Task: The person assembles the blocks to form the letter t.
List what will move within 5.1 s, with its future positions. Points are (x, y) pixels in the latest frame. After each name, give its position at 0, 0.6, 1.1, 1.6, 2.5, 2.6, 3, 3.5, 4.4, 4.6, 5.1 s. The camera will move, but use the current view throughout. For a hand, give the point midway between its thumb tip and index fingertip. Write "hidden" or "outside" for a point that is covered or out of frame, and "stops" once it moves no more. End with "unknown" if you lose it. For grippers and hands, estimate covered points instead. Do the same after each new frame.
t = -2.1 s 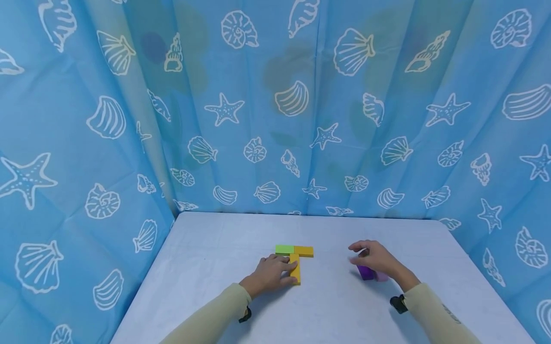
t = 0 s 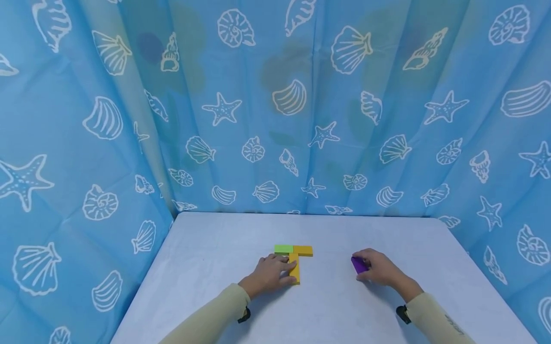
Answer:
purple rectangular block: (360, 266) (353, 262) (347, 260) (346, 259) (339, 255) (338, 255) (337, 254) (334, 252) (326, 241) (322, 239) (319, 237)
right hand: (355, 263) (350, 258) (346, 256) (346, 256) (340, 249) (341, 249) (339, 248) (336, 246) (329, 236) (326, 234) (323, 233)

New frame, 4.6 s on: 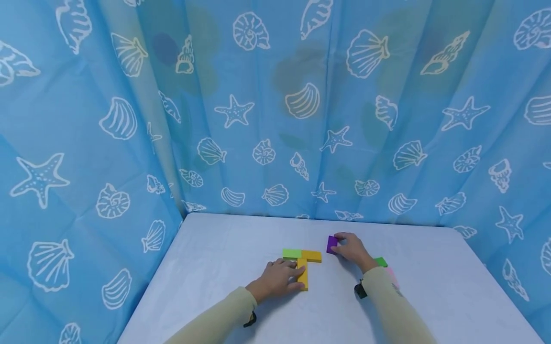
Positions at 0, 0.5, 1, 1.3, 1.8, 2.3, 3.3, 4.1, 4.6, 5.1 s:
purple rectangular block: (331, 245) (328, 242) (320, 242) (317, 242) (314, 241) (309, 241) (304, 241) stops
right hand: (335, 239) (332, 238) (325, 238) (322, 237) (318, 236) (313, 236) (307, 237) stops

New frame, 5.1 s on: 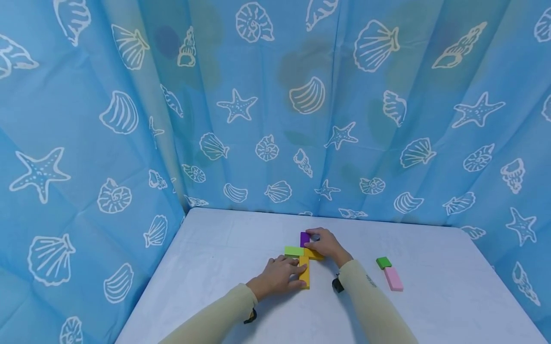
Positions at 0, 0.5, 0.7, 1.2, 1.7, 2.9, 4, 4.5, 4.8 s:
small green square block: (384, 263) (384, 263) (384, 263) (384, 263) (384, 263) (384, 263) (382, 262) (378, 260) (372, 260)
right hand: (309, 235) (309, 235) (309, 235) (321, 233) (341, 238) (373, 247) (380, 257) (376, 257) (370, 255)

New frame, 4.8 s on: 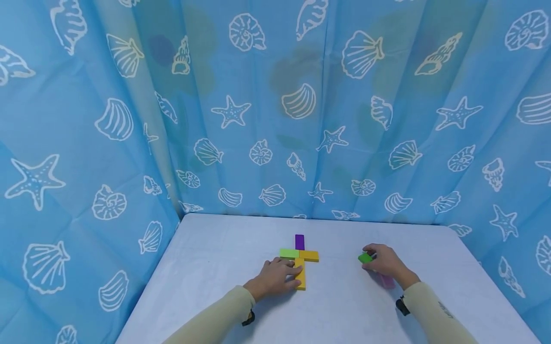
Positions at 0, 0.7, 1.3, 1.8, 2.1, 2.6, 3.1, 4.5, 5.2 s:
small green square block: (365, 259) (355, 263) (341, 271) (334, 279) (328, 285) (319, 292) (311, 296) (303, 296) (302, 296)
right hand: (363, 255) (354, 261) (341, 266) (335, 273) (330, 279) (320, 287) (312, 290) (307, 291) (307, 292)

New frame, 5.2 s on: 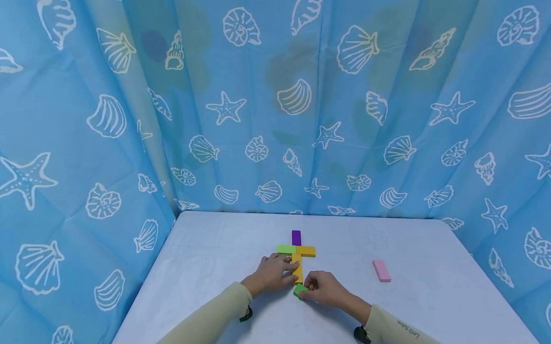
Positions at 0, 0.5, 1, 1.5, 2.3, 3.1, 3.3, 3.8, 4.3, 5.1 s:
pink rectangular block: (381, 270) (381, 270) (381, 270) (381, 270) (381, 270) (382, 270) (382, 269) (379, 270) (377, 272) (366, 278)
right hand: (304, 287) (304, 285) (316, 284) (330, 280) (369, 265) (382, 261) (380, 263) (379, 266) (376, 269) (366, 274)

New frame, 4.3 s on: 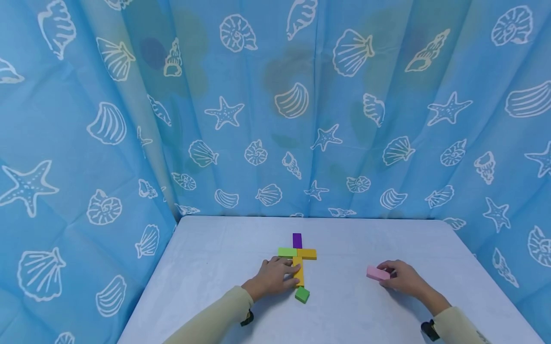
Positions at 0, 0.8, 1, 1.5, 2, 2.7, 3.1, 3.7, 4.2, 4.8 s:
pink rectangular block: (378, 274) (368, 280) (363, 283) (352, 286) (341, 289) (329, 293) (324, 294) stops
right hand: (378, 271) (368, 276) (363, 278) (352, 282) (342, 285) (332, 290) (327, 291) (324, 292) stops

